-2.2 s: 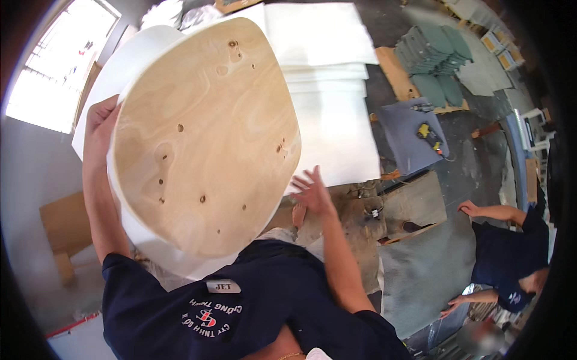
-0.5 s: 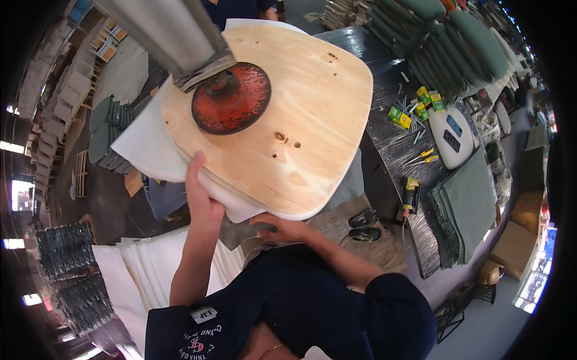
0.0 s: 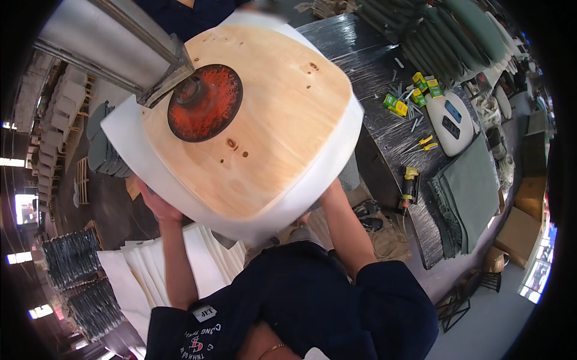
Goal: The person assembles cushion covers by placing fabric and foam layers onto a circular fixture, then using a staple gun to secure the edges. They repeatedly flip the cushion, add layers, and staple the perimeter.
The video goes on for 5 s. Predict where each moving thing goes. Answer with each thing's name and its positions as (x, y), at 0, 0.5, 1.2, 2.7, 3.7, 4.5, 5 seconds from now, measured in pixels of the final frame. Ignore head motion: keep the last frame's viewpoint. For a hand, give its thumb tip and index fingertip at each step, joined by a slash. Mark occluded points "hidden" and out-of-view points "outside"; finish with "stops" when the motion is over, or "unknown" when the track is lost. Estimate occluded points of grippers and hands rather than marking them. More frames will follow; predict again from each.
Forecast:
plywood seat board: (248, 121) (243, 138) (255, 143) (257, 145) stops
white foam sheet: (243, 225) (269, 212) (281, 209) (271, 214) (285, 210) (292, 209) (291, 209)
left hand: (147, 177)/(166, 156) (179, 224)/(194, 201) (221, 205)/(224, 205) (221, 203)/(218, 202) (202, 185)/(198, 195) stops
right hand: (312, 138)/(300, 134) (354, 138)/(336, 131) (330, 151)/(328, 151) (320, 155)/(326, 163) (326, 125)/(338, 126) (329, 120)/(343, 122) (330, 120)/(343, 123)

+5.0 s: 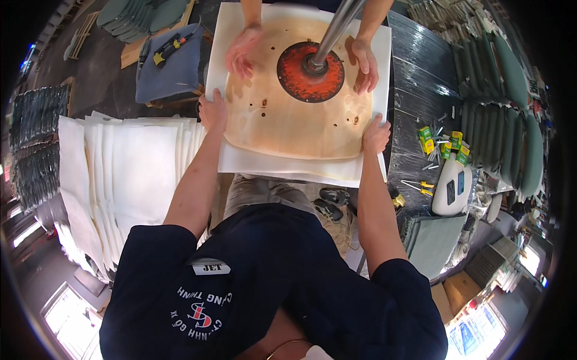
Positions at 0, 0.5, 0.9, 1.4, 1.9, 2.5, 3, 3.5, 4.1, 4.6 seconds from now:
white foam sheet: (290, 167) (292, 167) (290, 169) (289, 168) (290, 165) (283, 161) (356, 164) (356, 164) (341, 148) (335, 152)
grey-green fabric cover: (383, 95) (383, 95) (383, 95) (383, 95) (383, 95) (383, 95) (383, 95) (383, 95) (383, 95) (357, 144)
yellow pneumatic staple gun: (398, 200) (398, 200) (398, 200) (398, 200) (398, 200) (398, 200) (398, 200) (398, 200) (390, 203) (388, 210)
left hand: (216, 89)/(204, 95) (217, 89)/(204, 95) (217, 89)/(204, 94) (218, 88)/(204, 95) (220, 89)/(203, 96) (222, 94)/(201, 91) (290, 140)/(303, 134) (298, 142)/(310, 129) (336, 141)/(341, 122) (339, 183)/(349, 193)
right hand: (379, 114)/(385, 124) (380, 115)/(385, 124) (380, 115)/(386, 124) (381, 115)/(386, 125) (376, 114)/(385, 123) (369, 116)/(383, 120) (314, 119)/(331, 106) (342, 121)/(349, 113) (381, 200)/(393, 207) (380, 213)/(389, 211)

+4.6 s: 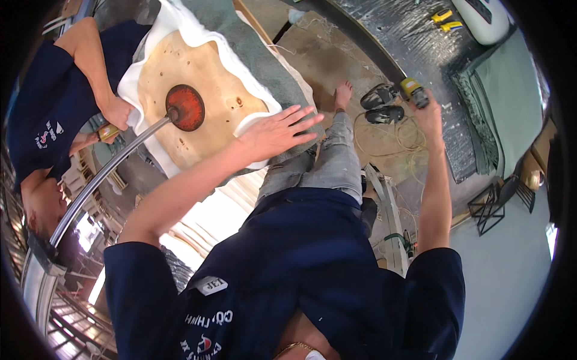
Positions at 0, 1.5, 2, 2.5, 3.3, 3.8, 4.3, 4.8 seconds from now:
plywood seat board: (194, 101) (194, 101) (202, 98) (200, 98) (204, 98) (205, 101) (202, 101) (207, 99)
white foam sheet: (257, 119) (255, 150) (245, 150) (248, 152) (213, 172) (211, 176) (208, 177) (216, 171)
grey-green fabric cover: (275, 81) (256, 95) (267, 94) (267, 85) (274, 74) (268, 79) (265, 73) (259, 58)
yellow pneumatic staple gun: (414, 93) (287, 156) (281, 141) (310, 126) (311, 111) (295, 111) (304, 96) (281, 87)
left hand: (293, 138)/(317, 135) (249, 123)/(244, 128) (257, 121)/(250, 125) (262, 109)/(248, 115) (268, 108)/(257, 95) (263, 114)/(265, 114) (255, 103)/(254, 107) (262, 108)/(265, 112)
right hand: (410, 100)/(421, 89) (286, 167)/(284, 131) (282, 151)/(275, 121) (305, 139)/(286, 108) (316, 126)/(282, 99) (301, 117)/(265, 103) (314, 106)/(268, 94) (289, 89)/(257, 89)

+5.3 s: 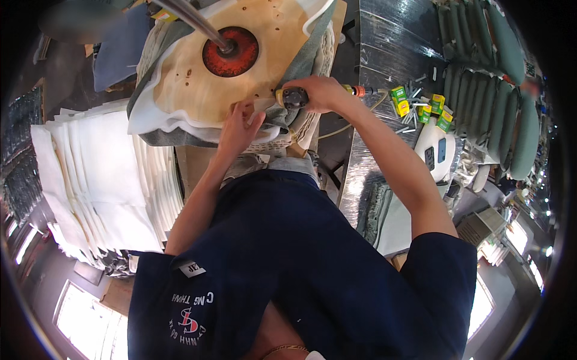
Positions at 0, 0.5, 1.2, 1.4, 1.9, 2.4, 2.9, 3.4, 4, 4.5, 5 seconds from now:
plywood seat board: (231, 58) (231, 55) (233, 56) (235, 54) (237, 53) (237, 53) (236, 55) (232, 58) (226, 62) (224, 57) (226, 69)
white foam sheet: (185, 126) (183, 122) (223, 130) (226, 130) (227, 126) (229, 126) (222, 129) (213, 133) (201, 144) (227, 127) (246, 130)
grey-green fabric cover: (298, 72) (288, 77) (294, 74) (298, 70) (303, 60) (302, 53) (305, 51) (320, 73) (229, 139) (247, 147) (260, 143)
yellow pneumatic staple gun: (295, 97) (311, 96) (281, 146) (282, 144) (292, 141) (294, 141) (290, 125) (290, 112) (274, 95) (305, 160) (247, 216)
left hand: (265, 120)/(254, 110) (267, 128)/(263, 114) (283, 114)/(278, 106) (283, 113)/(279, 106) (297, 107)/(292, 100) (300, 110)/(298, 104) (306, 105)/(302, 98) (304, 84)/(303, 77) (178, 162)/(194, 144) (220, 125)/(221, 116) (223, 160)/(228, 164)
right hand: (307, 105)/(284, 88) (312, 113)/(316, 85) (269, 153)/(290, 136) (271, 148)/(292, 132) (279, 145)/(298, 129) (278, 145)/(296, 130) (277, 131)/(292, 122) (279, 121)/(292, 110) (276, 105)/(289, 90) (293, 165)/(313, 150) (236, 211)/(242, 208)

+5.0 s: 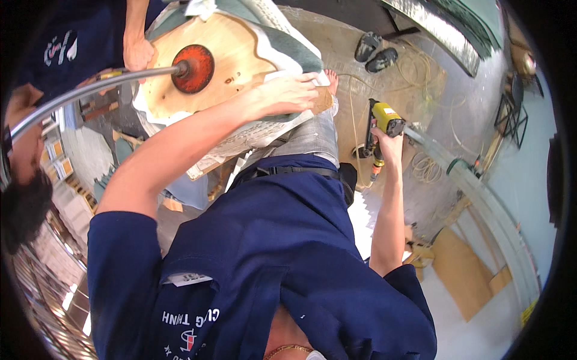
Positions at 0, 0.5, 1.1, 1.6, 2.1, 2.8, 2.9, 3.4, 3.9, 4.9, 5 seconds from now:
white foam sheet: (275, 67) (162, 115) (176, 124) (182, 126) (185, 127) (187, 127) (189, 127) (191, 126) (186, 124) (182, 128) (179, 126)
grey-green fabric cover: (296, 58) (263, 76) (271, 76) (273, 64) (267, 56) (265, 47) (262, 43) (258, 37) (254, 30) (266, 54) (264, 57)
yellow pneumatic staple gun: (386, 121) (348, 117) (291, 111) (294, 96) (294, 80) (306, 65) (298, 64) (278, 57) (268, 52) outside outside
left hand: (299, 105)/(307, 102) (255, 101)/(261, 100) (258, 96)/(267, 96) (272, 76)/(258, 83) (266, 84)/(263, 96) (266, 70)/(263, 77) (266, 72)/(264, 78) (268, 73)/(269, 81) (263, 76)/(262, 84) (287, 7)/(256, 3) (287, 10)/(255, 6)
right hand: (373, 130)/(374, 121) (347, 132)/(348, 100) (292, 123)/(283, 90) (304, 103)/(283, 80) (310, 82)/(276, 69) (320, 70)/(285, 56) (309, 70)/(274, 58) (294, 58)/(261, 57) (279, 53)/(253, 49) outside outside

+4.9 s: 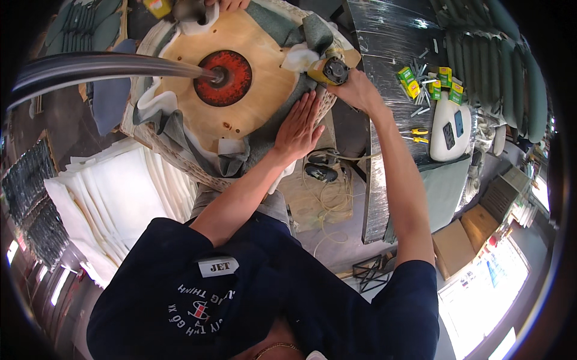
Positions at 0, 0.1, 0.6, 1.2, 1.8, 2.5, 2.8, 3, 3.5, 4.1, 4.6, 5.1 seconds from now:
white foam sheet: (158, 103) (158, 100) (157, 101) (160, 105) (163, 101) (165, 103) (165, 105) (162, 107) (162, 109) (172, 123) stops
grey-green fabric cover: (269, 133) (266, 134) (263, 136) (261, 137) (253, 143) (275, 131) (270, 137) (259, 145) (252, 149) (279, 131) (274, 133) (287, 127)
yellow pneumatic staple gun: (330, 71) (328, 68) (324, 80) (324, 80) (316, 97) (302, 120) (298, 125) (294, 131) (283, 145) (298, 186) (283, 179) (289, 185)
left hand: (323, 127)/(317, 98) (320, 129)/(314, 99) (316, 132)/(309, 102) (315, 133)/(306, 103) (301, 151)/(292, 119) (281, 162)/(270, 131) (268, 161)/(258, 131) (253, 162)/(227, 129) (244, 164)/(226, 144) (282, 150)/(271, 139) (270, 143)/(263, 134) (281, 141)/(280, 132)
right hand: (331, 88)/(336, 83) (328, 88)/(332, 80) (322, 100)/(333, 92) (320, 100)/(330, 92) (309, 117)/(329, 118) (294, 140)/(309, 136) (291, 147)/(302, 136) (290, 152)/(300, 141) (286, 159)/(292, 142) (279, 186)/(289, 185) (270, 187)/(291, 179) (274, 184)/(285, 177)

